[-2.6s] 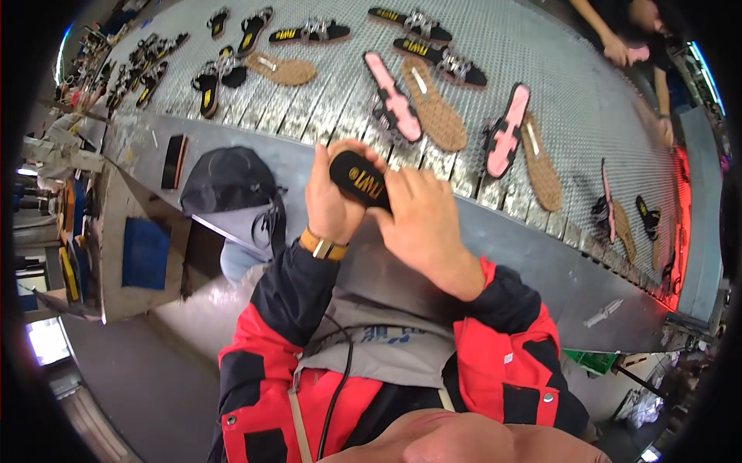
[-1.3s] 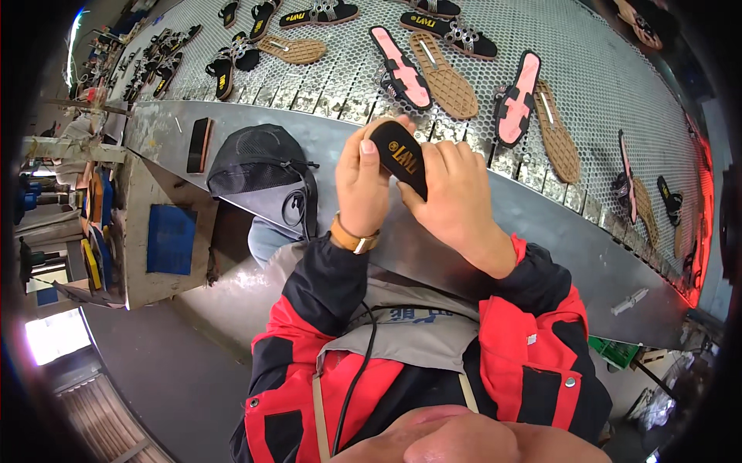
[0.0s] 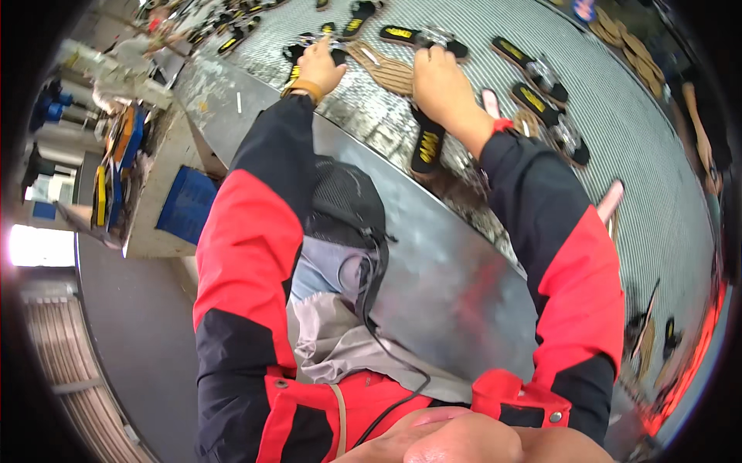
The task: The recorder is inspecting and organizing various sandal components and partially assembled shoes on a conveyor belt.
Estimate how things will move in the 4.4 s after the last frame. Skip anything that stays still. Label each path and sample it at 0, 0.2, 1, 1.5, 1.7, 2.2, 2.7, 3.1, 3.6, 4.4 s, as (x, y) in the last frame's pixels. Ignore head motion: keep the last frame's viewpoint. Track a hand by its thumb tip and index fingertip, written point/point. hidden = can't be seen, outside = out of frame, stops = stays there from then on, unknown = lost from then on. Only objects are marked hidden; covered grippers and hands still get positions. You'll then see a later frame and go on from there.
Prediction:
black rhinestone sandal upper: (329, 49) (336, 47) (218, 2) (446, 336) (575, 350) (592, 343) (613, 342) (582, 345) (544, 366) (545, 379)
tan waffle-pattern sole: (383, 67) (382, 64) outside (516, 321) (519, 346) (533, 395) (504, 343) (538, 326) (505, 297) hidden
left hand: (344, 62)/(330, 33) (328, 49)/(337, 21) (201, 15)/outside (365, 283)/(405, 236) (514, 311)/(555, 274) (533, 274)/(557, 256) (528, 294)/(533, 279) (517, 309)/(553, 242) (517, 299)/(552, 301) (525, 328)/(555, 331)
right hand: (422, 76)/(427, 63) (399, 95)/(416, 66) outside (560, 328)/(555, 279) (526, 338)/(564, 281) (542, 361)/(623, 320) (583, 328)/(597, 301) (561, 350)/(580, 311) (529, 363)/(536, 336) (530, 372)/(539, 350)

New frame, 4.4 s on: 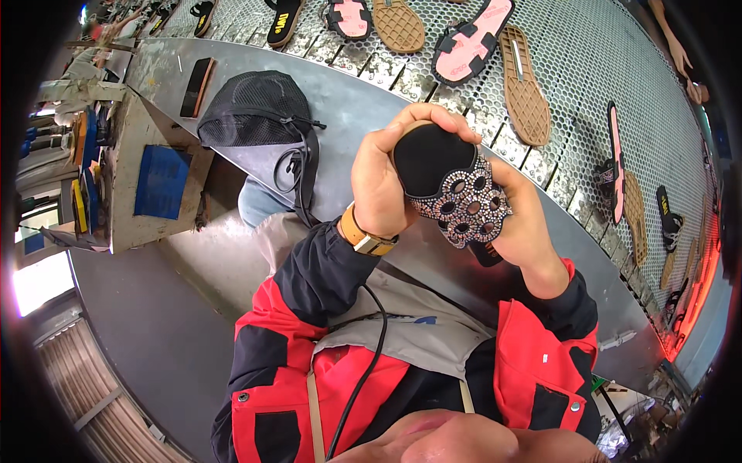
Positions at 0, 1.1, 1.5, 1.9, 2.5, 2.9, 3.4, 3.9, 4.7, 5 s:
black rhinestone sandal upper: (454, 191) (437, 151) (501, 202) (468, 194) (449, 175) (463, 195) (480, 147) outside outside outside
tan waffle-pattern sole: hidden (414, 142) (473, 157) hidden hidden hidden (459, 139) outside hidden hidden
black rhinestone sandal upper with pink underside: (349, 16) (349, 16) (349, 16) (349, 16) (349, 16) (349, 16) (349, 16) outside (218, 127) (294, 242)
tan waffle-pattern sole: (397, 23) (397, 23) (397, 23) (397, 23) (397, 23) (397, 23) (397, 23) (397, 23) outside (440, 176)
left hand: (392, 120)/(448, 124) (389, 102)/(401, 79) (453, 140)/(474, 118) (436, 132)/(458, 127) (396, 108)/(441, 120) (441, 128)/(462, 142) (384, 68)/(395, 50) (311, 32)/(312, 20) (168, 153)/(171, 132) (233, 187)/(241, 182)
right hand: (453, 208)/(459, 178) (506, 198)/(499, 172) (505, 158)/(504, 127) (462, 224)/(485, 145) (455, 211)/(481, 173) (460, 221)/(484, 189) (487, 176)/(506, 129) outside outside (489, 162)/(450, 136)

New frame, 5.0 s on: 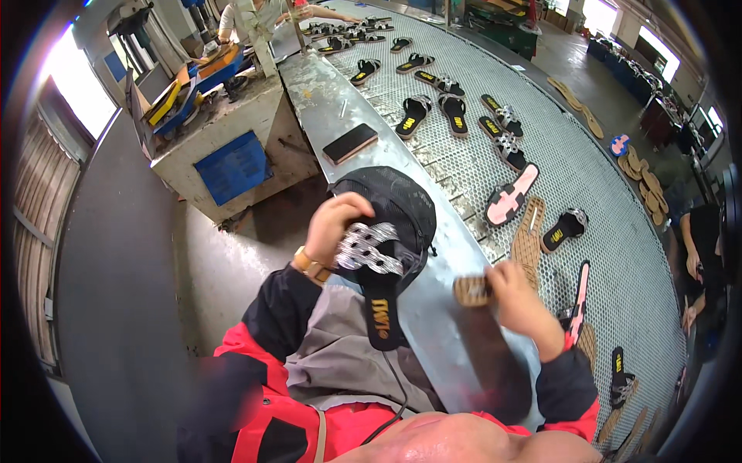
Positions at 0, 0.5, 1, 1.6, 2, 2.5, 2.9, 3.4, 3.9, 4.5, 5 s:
black rhinestone sandal upper with pink underside: (373, 272) (516, 342) (533, 333) (531, 349) (516, 415) (485, 428) (489, 427) (491, 431) (492, 436) (491, 443) (492, 449)
tan waffle-pattern sole: (472, 291) (473, 359) (464, 351) (482, 358) (494, 344) (474, 334) (479, 332) (478, 337) (478, 339) (475, 352) (480, 364)
left hand: (358, 214)/(368, 216) (528, 286)/(538, 286) (506, 280)/(517, 273) (525, 307)/(527, 300) (530, 305)/(524, 298) (514, 291)/(506, 283) (515, 289)/(508, 281) (515, 295)/(510, 287) (514, 297)/(509, 289) (513, 311)/(509, 303) (515, 323)/(511, 313)
right hand: (503, 296)/(489, 270) (544, 328)/(515, 312) (515, 346)/(523, 313) (524, 373)/(524, 340) (510, 429)/(534, 419) (483, 439)/(503, 434) (486, 439)/(505, 434) (488, 442)/(508, 436) (487, 445)/(516, 437) (483, 449)/(510, 442) (484, 454)/(512, 448)

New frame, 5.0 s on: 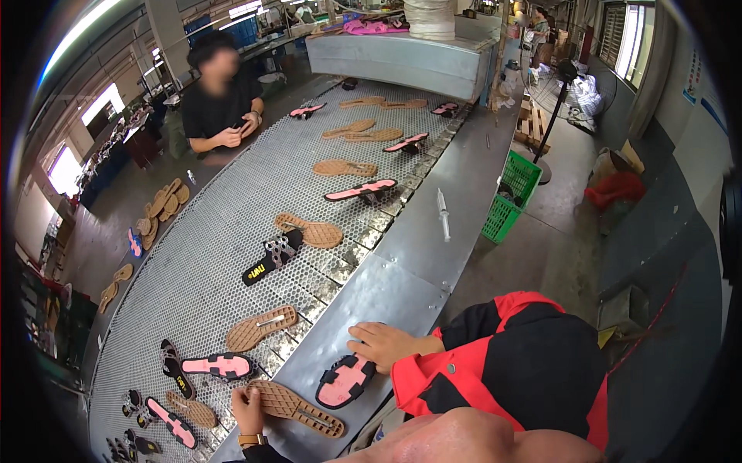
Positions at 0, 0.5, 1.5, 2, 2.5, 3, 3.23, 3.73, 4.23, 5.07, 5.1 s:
black rhinestone sandal upper with pink underside: (347, 380) (286, 334) (279, 394) (281, 394) (281, 400) (256, 400) (279, 388) (282, 388) (293, 382) (176, 325) (178, 323)
tan waffle-pattern sole: (294, 409) (262, 408) (235, 410) (235, 405) (233, 407) hidden hidden hidden (258, 391) hidden hidden
black rhinestone sandal upper with pink underside: (170, 422) (170, 422) (170, 422) (170, 422) (170, 422) (170, 422) (170, 422) (170, 422) (170, 422) (170, 422) (159, 434)
left hand: (253, 391)/(249, 394) (220, 408)/(227, 384) (227, 416)/(228, 396) (227, 413)/(234, 390) (238, 405)/(230, 381) (227, 425)/(219, 408) (247, 400)/(258, 377) (258, 384)/(264, 375) (251, 392)/(262, 382) (185, 427)/(175, 433) (175, 435)/(167, 447)
right hand: (372, 359)/(351, 342) (291, 361)/(273, 351) (287, 396)/(267, 394) (289, 401)/(272, 394) (288, 405)/(277, 391) (265, 381)/(250, 368) (258, 370)/(238, 359) (293, 396)/(276, 375) (312, 390)/(291, 375) (198, 330)/(187, 320) (193, 327)/(182, 320)

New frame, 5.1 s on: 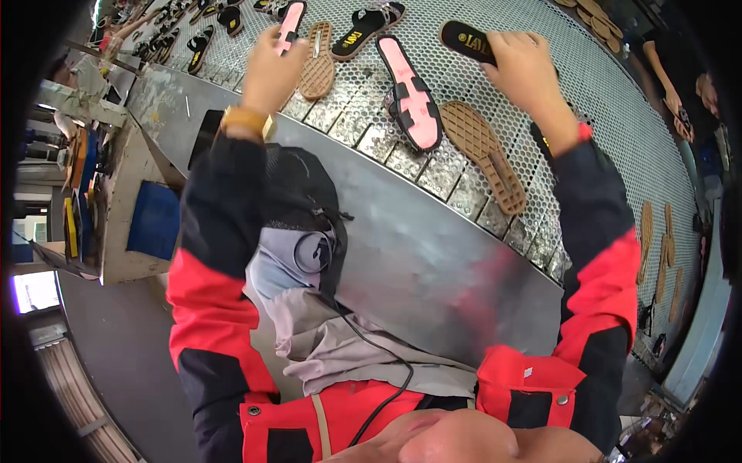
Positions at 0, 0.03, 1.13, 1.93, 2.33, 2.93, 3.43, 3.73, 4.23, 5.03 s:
black rhinestone sandal upper with pink underside: (478, 44) (474, 44) (497, 78) stops
black rhinestone sandal upper with pink underside: (289, 28) (286, 25) (539, 236) (568, 264) (510, 280) (520, 286) (530, 298) (534, 295) (535, 298) (577, 320)
tan waffle-pattern sole: (317, 61) (317, 61) (267, 57) (500, 273) (480, 227) (497, 226) (506, 244) (515, 245) (535, 257) (564, 275)
left hand: (324, 61)/(302, 46) (298, 47)/(271, 39) (272, 71)/(255, 52) (494, 206)/(508, 193) (479, 208)/(519, 211) (492, 222)/(529, 230) (508, 240)/(542, 252) (523, 240)/(557, 231) (551, 270)/(554, 241) (553, 270)/(575, 267)
right hand: (488, 79)/(498, 63) (483, 69)/(489, 53) (553, 265)/(564, 244) (565, 290)/(577, 245) (514, 286)/(513, 263) (520, 298)/(520, 272) (522, 309)/(527, 282) (529, 307)/(534, 284) (532, 308)/(544, 286) (578, 302)/(580, 271)

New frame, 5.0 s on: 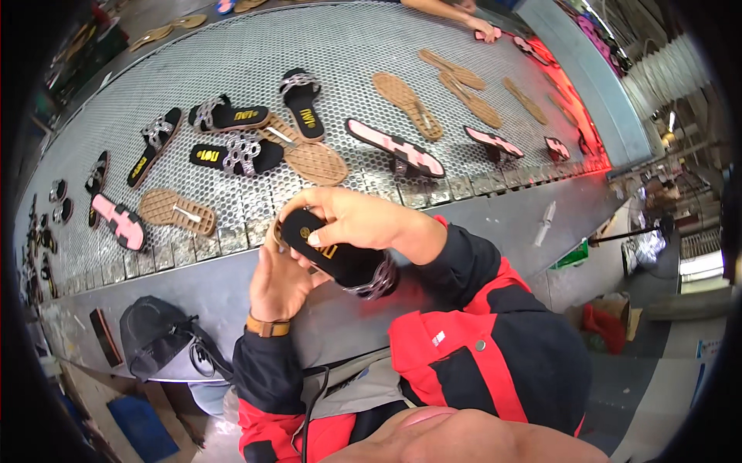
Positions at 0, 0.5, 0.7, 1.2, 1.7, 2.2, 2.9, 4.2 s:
black rhinestone sandal upper with pink underside: (336, 251) (269, 258) (255, 267) (264, 264) (277, 264) (144, 199) (143, 190) (143, 190)
tan waffle-pattern sole: (282, 231) (264, 241) (257, 244) (243, 252) hidden hidden hidden hidden
black rhinestone sandal upper with pink underside: (117, 221) (117, 221) (117, 221) (117, 221) (117, 221) (108, 221) (85, 210) (334, 250)
tan waffle-pattern sole: (177, 212) (177, 212) (177, 212) (177, 212) (177, 212) (177, 212) (281, 249) (368, 292)
left hand: (249, 245)/(286, 215) (238, 240)/(253, 234) (219, 247)/(242, 242) (230, 245)/(249, 238) (270, 239)/(260, 234) (135, 261)/(132, 245) (86, 247)/(78, 233) (250, 231)/(283, 202)
right hand: (308, 241)/(280, 218) (301, 276)/(293, 242) (300, 279)/(294, 249) (309, 272)/(296, 241) (308, 273)/(302, 239) (154, 182)/(147, 175) (331, 289)/(308, 253) (350, 253)/(330, 231)

